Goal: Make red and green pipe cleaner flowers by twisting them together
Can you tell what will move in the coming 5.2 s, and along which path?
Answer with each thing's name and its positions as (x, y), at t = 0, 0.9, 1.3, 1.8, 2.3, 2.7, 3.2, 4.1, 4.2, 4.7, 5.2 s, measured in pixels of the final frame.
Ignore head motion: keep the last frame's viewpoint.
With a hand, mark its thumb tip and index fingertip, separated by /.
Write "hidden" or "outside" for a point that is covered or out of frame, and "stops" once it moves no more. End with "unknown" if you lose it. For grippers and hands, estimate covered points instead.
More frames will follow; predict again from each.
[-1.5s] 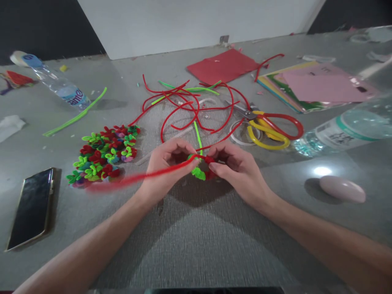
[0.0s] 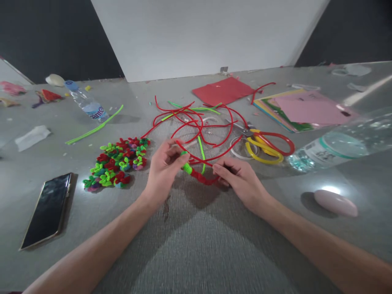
red and green twisted pipe cleaner with long red tail: (194, 172) (184, 155) (190, 155) (197, 156) (226, 193) (210, 189) (219, 187) (212, 189) (209, 185) stops
short green coiled pipe cleaner piece: hidden (167, 144) (164, 144) (172, 153) (211, 188) (193, 166) (163, 149) (171, 162) stops
left hand: (191, 155)/(184, 146) (171, 143)/(164, 139) (172, 143)/(165, 141) (173, 142)/(167, 146) (183, 152)/(186, 153) (201, 171)/(207, 165) (170, 144)/(170, 141) (205, 173)/(205, 173) (203, 171)/(204, 171) (204, 175)/(203, 172) (200, 179)/(205, 180)
right hand: (211, 166)/(215, 177) (228, 149)/(231, 169) (233, 146)/(239, 165) (243, 140)/(247, 162) (243, 139)/(249, 165) (239, 141)/(244, 165) (250, 138)/(255, 164) (247, 141)/(250, 168) (246, 142)/(247, 168) (213, 167)/(214, 179) (212, 180)/(209, 185)

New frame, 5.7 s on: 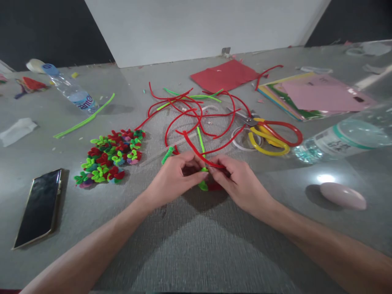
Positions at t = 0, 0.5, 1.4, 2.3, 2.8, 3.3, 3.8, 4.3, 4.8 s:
red and green twisted pipe cleaner with long red tail: (208, 186) (207, 184) (201, 186) (198, 192) (190, 184) (193, 169) (124, 142) (181, 195) (190, 198)
left hand: (207, 174)/(207, 173) (207, 171)/(209, 174) (203, 173)/(203, 182) (206, 173)/(204, 182) (198, 156)/(197, 159) (189, 146)/(191, 143) (108, 113)/(86, 103) (194, 146)/(201, 149) (205, 161)/(208, 168)
right hand: (209, 169)/(209, 175) (208, 166)/(207, 173) (218, 152)/(213, 169) (212, 159)/(211, 168) (217, 153)/(217, 162) (227, 143)/(225, 150) (206, 173)/(199, 185) (225, 149)/(231, 158) (210, 182)/(205, 188)

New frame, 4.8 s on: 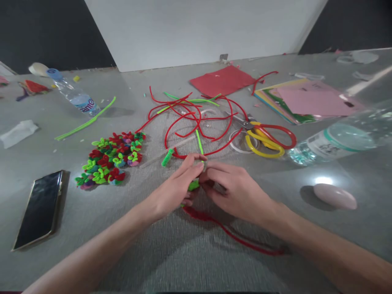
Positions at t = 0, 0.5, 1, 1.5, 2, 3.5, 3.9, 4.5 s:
red and green twisted pipe cleaner with long red tail: (189, 198) (189, 196) (186, 197) (182, 172) (189, 170) (193, 197) (193, 199) (198, 197)
left hand: (204, 163)/(206, 169) (209, 165)/(202, 181) (210, 166)/(201, 184) (177, 140)/(185, 152) (183, 148)/(186, 149) (212, 173)/(200, 168) (210, 175)/(202, 170) (204, 178)/(206, 171)
right hand: (209, 183)/(204, 189) (217, 170)/(217, 178) (227, 157)/(227, 167) (204, 182)/(214, 178) (227, 173)/(211, 160) (211, 178)/(207, 176) (206, 180)/(211, 181) (210, 177)/(211, 179)

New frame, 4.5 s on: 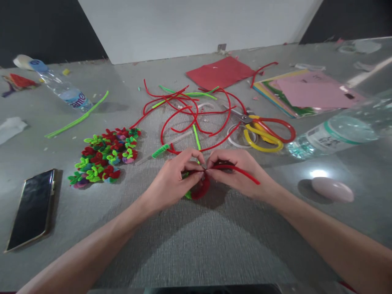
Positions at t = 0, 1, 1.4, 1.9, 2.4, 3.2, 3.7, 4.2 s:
red and green twisted pipe cleaner with long red tail: (195, 193) (188, 197) (190, 195) (188, 195) (189, 174) (187, 171) (188, 174) (189, 169)
left hand: (201, 174)/(203, 166) (205, 183)/(200, 188) (209, 172)/(204, 189) (207, 184)/(203, 186) (205, 181)/(201, 182) (209, 175)/(201, 175) (207, 184)/(199, 188) (205, 175)/(198, 181)
right hand: (207, 172)/(209, 174) (211, 166)/(215, 170) (216, 157)/(219, 159) (216, 162)/(218, 164) (220, 160)/(223, 162) (212, 162)/(221, 166) (211, 168)/(230, 182) (234, 145)/(247, 158)

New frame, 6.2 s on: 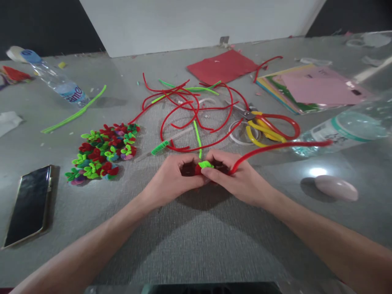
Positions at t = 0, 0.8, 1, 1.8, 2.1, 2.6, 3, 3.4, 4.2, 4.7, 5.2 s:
red and green twisted pipe cleaner with long red tail: (203, 167) (205, 167) (205, 168) (204, 166) (205, 166) (203, 166) (201, 165) (204, 164) (195, 164) (204, 159) (204, 159)
left hand: (210, 178)/(203, 177) (206, 161)/(200, 174) (210, 167)/(205, 179) (202, 157)/(198, 173) (206, 163)/(205, 172) (207, 163)/(200, 177) (207, 162)/(203, 172) (207, 158)/(204, 167) (197, 163)/(194, 163) (209, 166)/(203, 151) (207, 162)/(201, 148)
right hand: (200, 169)/(208, 175) (202, 170)/(210, 175) (200, 171)/(209, 177) (202, 170)/(207, 169) (204, 169)/(210, 170) (206, 172)/(210, 171) (204, 170)/(212, 170) (207, 166)/(209, 169) (205, 159)/(211, 165) (206, 165)/(206, 157) (209, 160)/(214, 153)

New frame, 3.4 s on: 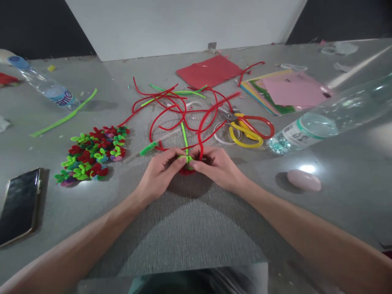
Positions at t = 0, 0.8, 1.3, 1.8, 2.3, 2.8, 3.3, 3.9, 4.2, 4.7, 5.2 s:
red and green twisted pipe cleaner with long red tail: (186, 163) (178, 164) (186, 159) (186, 158) (185, 160) (187, 160) stops
left hand: (188, 158)/(187, 166) (181, 162)/(177, 162) (190, 165)/(185, 152) (187, 161)/(183, 149) (189, 169)/(184, 150) (190, 166)/(186, 152) (189, 167)/(187, 152) (191, 170)/(187, 159) (190, 167)/(186, 158) (191, 166)/(189, 149) (190, 168)/(187, 149)
right hand: (188, 165)/(191, 168) (186, 159)/(193, 164) (188, 164)/(188, 157) (190, 160)/(194, 153) (187, 167)/(191, 163) (187, 167)/(193, 164) (190, 166)/(194, 163) (190, 168)/(194, 165) (190, 170)/(192, 166) (192, 167)/(197, 165) (194, 167)/(197, 164)

